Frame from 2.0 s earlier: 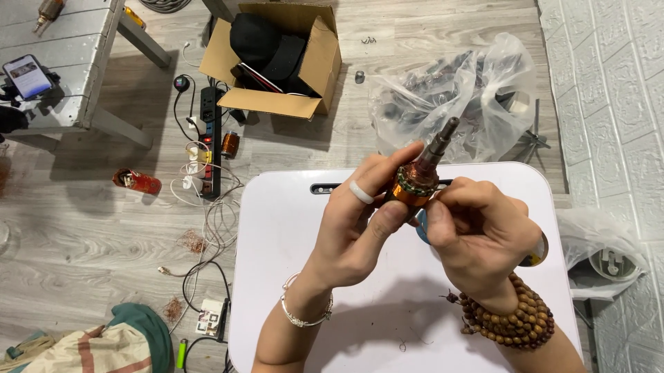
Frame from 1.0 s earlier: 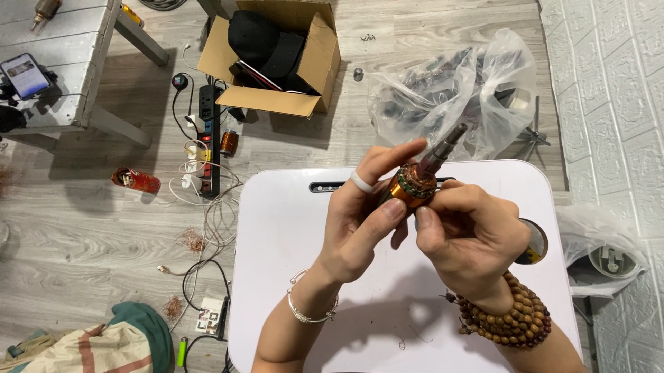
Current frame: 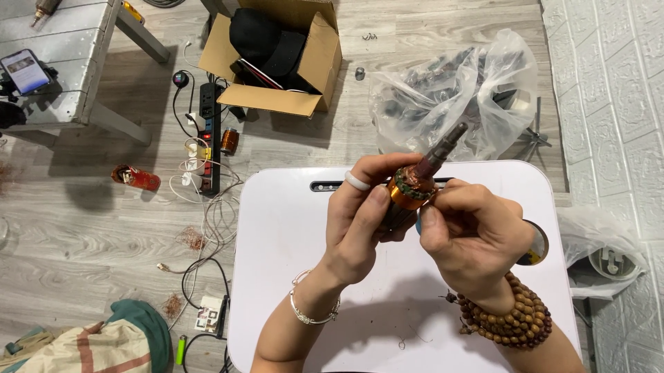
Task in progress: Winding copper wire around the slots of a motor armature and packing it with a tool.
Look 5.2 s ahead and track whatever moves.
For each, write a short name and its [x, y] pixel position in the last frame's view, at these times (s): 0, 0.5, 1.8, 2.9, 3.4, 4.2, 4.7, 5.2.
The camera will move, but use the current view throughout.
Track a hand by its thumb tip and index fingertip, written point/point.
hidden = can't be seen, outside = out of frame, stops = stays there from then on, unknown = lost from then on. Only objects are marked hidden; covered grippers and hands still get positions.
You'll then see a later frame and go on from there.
left hand: [386, 190]/[416, 163] [399, 193]/[415, 161] [397, 192]/[424, 152] [388, 187]/[415, 156] [397, 195]/[418, 152] [395, 195]/[413, 150] [399, 202]/[420, 164] [383, 192]/[417, 168]
right hand: [428, 203]/[435, 212] [426, 203]/[436, 211] [421, 201]/[431, 207] [425, 202]/[435, 210] [425, 202]/[434, 210] [431, 199]/[437, 196] [427, 205]/[432, 202] [425, 203]/[432, 200]

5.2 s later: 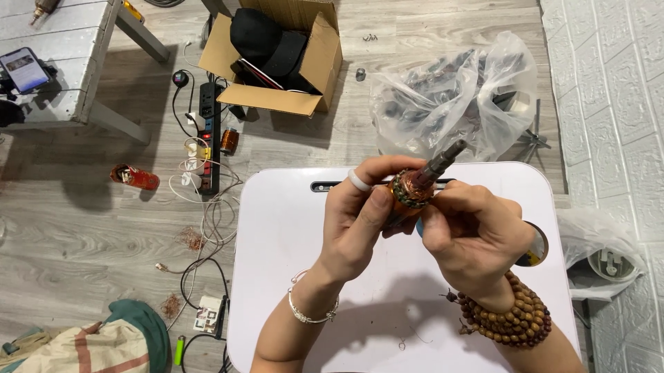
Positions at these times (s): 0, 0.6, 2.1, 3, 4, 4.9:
copper-wound motor armature with steel shaft: [413, 190] [414, 184] [417, 196] [415, 186] [408, 198] [400, 194]
left hand: [387, 193]/[420, 169] [391, 193]/[414, 158] [408, 219]/[420, 169] [401, 200]/[419, 158] [401, 228]/[418, 173] [391, 218]/[410, 168]
right hand: [428, 204]/[435, 200] [427, 202]/[432, 197] [444, 233]/[447, 205] [428, 203]/[435, 200] [430, 214]/[434, 203] [436, 200]/[440, 208]

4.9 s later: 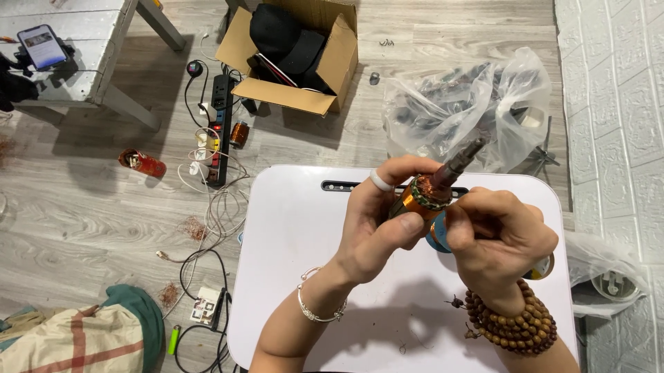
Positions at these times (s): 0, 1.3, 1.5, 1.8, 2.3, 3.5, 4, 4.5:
copper-wound motor armature with steel shaft: [427, 196] [428, 199] [431, 200] [435, 188] [425, 198] [441, 190] [434, 196] [433, 199]
left hand: [418, 218]/[438, 171] [424, 225]/[438, 175] [433, 226]/[447, 177] [426, 213]/[444, 157] [424, 227]/[441, 176] [419, 204]/[437, 151] [420, 215]/[442, 173] [433, 221]/[444, 175]
right hand: [456, 205]/[460, 213] [447, 206]/[460, 217] [455, 225]/[456, 213] [460, 200]/[464, 201] [448, 208]/[456, 216] [454, 208]/[459, 205] [448, 211]/[455, 215] [449, 214]/[457, 215]

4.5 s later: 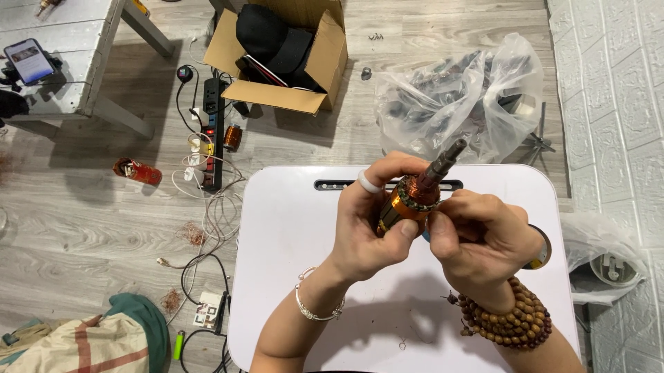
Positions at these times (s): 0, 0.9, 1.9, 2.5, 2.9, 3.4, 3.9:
copper-wound motor armature with steel shaft: [415, 197] [417, 181] [422, 174] [428, 173] [422, 181] [420, 182] [415, 187]
left hand: [416, 219]/[425, 171] [403, 202]/[430, 146] [418, 196]/[425, 145] [410, 191]/[425, 136] [398, 194]/[430, 152] [402, 201]/[429, 149] [413, 213]/[424, 160]
right hand: [436, 209]/[444, 211] [433, 203]/[438, 204] [432, 194]/[436, 201] [443, 193]/[449, 198] [434, 201]/[439, 206] [434, 205]/[442, 208] [428, 207]/[437, 207]

